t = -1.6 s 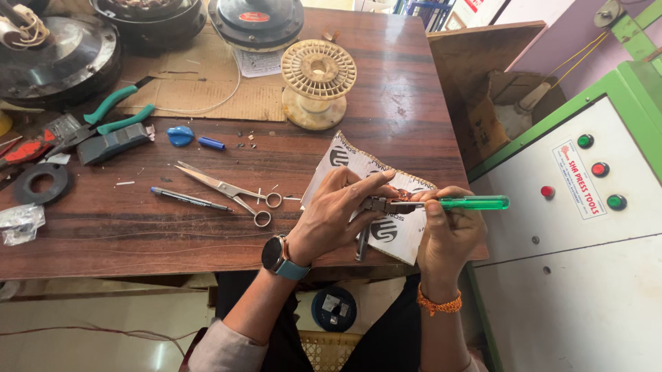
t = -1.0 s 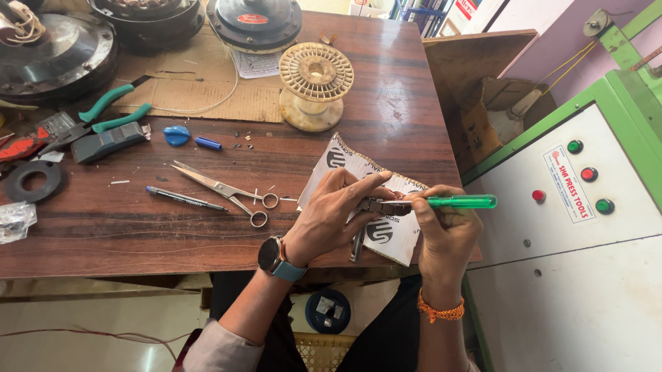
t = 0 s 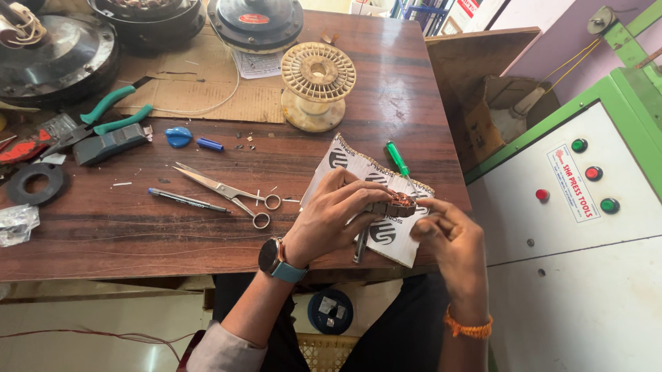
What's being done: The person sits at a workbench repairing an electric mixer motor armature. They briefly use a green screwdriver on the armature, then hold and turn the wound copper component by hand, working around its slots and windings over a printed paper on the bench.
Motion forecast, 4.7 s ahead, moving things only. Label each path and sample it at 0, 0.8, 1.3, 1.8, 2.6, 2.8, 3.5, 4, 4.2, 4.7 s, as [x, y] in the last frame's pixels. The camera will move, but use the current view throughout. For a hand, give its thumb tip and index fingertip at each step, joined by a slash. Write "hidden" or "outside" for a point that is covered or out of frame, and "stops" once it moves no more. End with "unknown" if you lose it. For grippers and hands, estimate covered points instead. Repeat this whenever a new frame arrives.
left hand: [380, 221]/[386, 196] [371, 220]/[384, 194] [374, 219]/[388, 193] [384, 256]/[398, 235] [379, 219]/[372, 217] [377, 220]/[366, 219] [371, 216]/[385, 200] [378, 231]/[396, 226] [385, 226]/[383, 223] [375, 214]/[369, 213]
right hand: [418, 220]/[419, 200] [429, 243]/[421, 231] [391, 258]/[387, 250] [382, 264]/[378, 253] [394, 177]/[393, 178] [392, 174]/[390, 174] [417, 229]/[415, 224] [388, 237]/[388, 229] [397, 239]/[395, 223] [397, 189]/[398, 184]

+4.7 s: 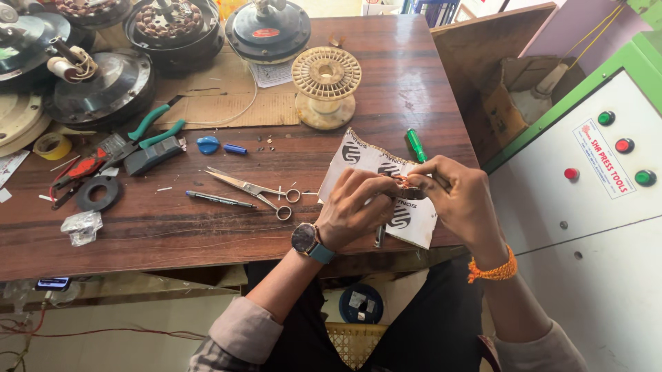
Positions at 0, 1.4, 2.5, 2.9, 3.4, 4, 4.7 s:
copper-wound motor armature with shaft: [399, 189] [390, 188] [384, 177] [380, 170] [381, 172] [381, 173] [390, 184]
left hand: [392, 203]/[386, 201] [386, 200]/[403, 185] [383, 202]/[392, 193] [367, 194]/[380, 186] [382, 185]/[388, 179] [375, 183]/[367, 187] [400, 208]/[394, 206]
right hand: [412, 177]/[412, 173] [400, 222]/[399, 218] [381, 210]/[378, 202] [374, 197]/[374, 190] [363, 193]/[362, 187] [414, 193]/[407, 195] [418, 146]/[415, 155]

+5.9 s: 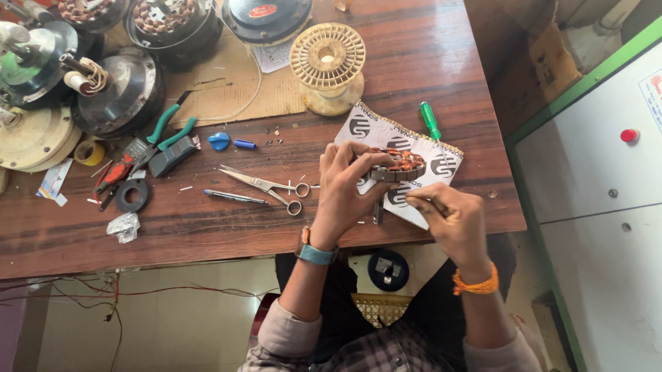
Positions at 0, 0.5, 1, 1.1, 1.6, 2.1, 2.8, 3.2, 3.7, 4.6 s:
left hand: [392, 187]/[389, 161] [393, 208]/[407, 199] [397, 188]/[393, 185] [399, 187]/[396, 181] [400, 183]/[410, 164] [394, 205]/[413, 195] [397, 186]/[396, 184] [400, 188]/[409, 167] [396, 204]/[414, 193] [400, 185]/[394, 182]
right hand: [411, 200]/[412, 195] [402, 213]/[403, 207] [417, 158]/[423, 153] [413, 150]/[418, 148] [427, 191]/[428, 187] [393, 223]/[392, 216] [411, 152]/[414, 146] [434, 158]/[441, 154] [402, 204]/[402, 198] [423, 173]/[430, 167]

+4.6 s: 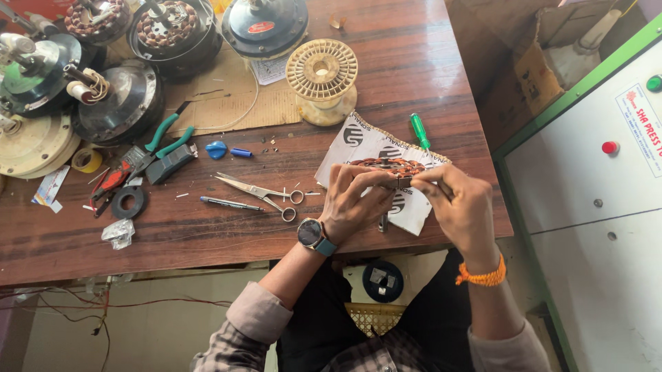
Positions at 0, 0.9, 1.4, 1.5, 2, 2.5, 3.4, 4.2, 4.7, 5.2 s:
left hand: [392, 193]/[387, 191] [389, 190]/[397, 170] [392, 203]/[409, 198] [393, 204]/[406, 198] [390, 190]/[383, 192] [399, 200]/[405, 172] [395, 203]/[395, 196] [404, 201]/[406, 170] [399, 192]/[405, 173] [399, 198]/[394, 195]
right hand: [415, 182]/[421, 176] [430, 180]/[433, 176] [400, 209]/[399, 203] [403, 214]/[403, 208] [401, 168]/[403, 160] [424, 161]/[429, 156] [410, 218]/[411, 209] [416, 150]/[417, 145] [416, 202]/[416, 198] [425, 205]/[427, 201]

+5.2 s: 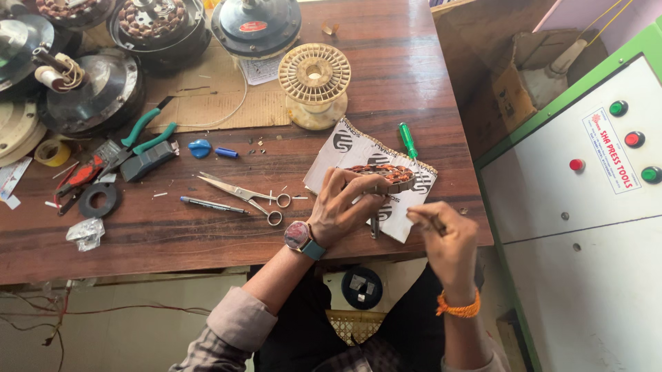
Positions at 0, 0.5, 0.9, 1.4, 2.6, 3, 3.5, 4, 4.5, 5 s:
left hand: [384, 205]/[380, 201] [385, 202]/[378, 204] [394, 205]/[392, 171] [384, 204]/[405, 200] [393, 197]/[401, 172] [392, 206]/[410, 198] [389, 205]/[386, 199] [391, 199]/[391, 194] [395, 196]/[402, 179] [390, 206]/[387, 201]
right hand: [410, 213]/[412, 209] [388, 166]/[390, 161] [415, 165]/[418, 162] [396, 210]/[397, 200] [421, 168]/[424, 167] [399, 208]/[400, 203] [417, 199]/[422, 195] [401, 151]/[403, 148] [411, 207]/[411, 203] [413, 213]/[416, 210]

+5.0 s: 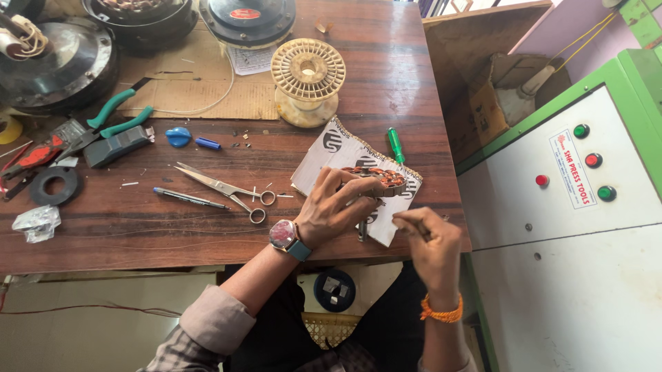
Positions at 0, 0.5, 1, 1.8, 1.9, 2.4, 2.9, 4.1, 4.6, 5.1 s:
left hand: [373, 209]/[371, 204] [374, 204]/[373, 204] [379, 200]/[389, 183] [377, 206]/[370, 203] [375, 203]/[366, 203] [388, 202]/[397, 182] [378, 210]/[403, 207] [379, 209]/[369, 205] [381, 198]/[390, 182] [380, 214]/[398, 206]
right hand: [396, 218]/[398, 215] [384, 163]/[389, 160] [409, 210]/[406, 207] [390, 178]/[399, 174] [383, 171]/[389, 167] [415, 175]/[418, 175] [390, 217]/[393, 215] [391, 160]/[394, 158] [416, 166]/[417, 165] [378, 219]/[379, 214]

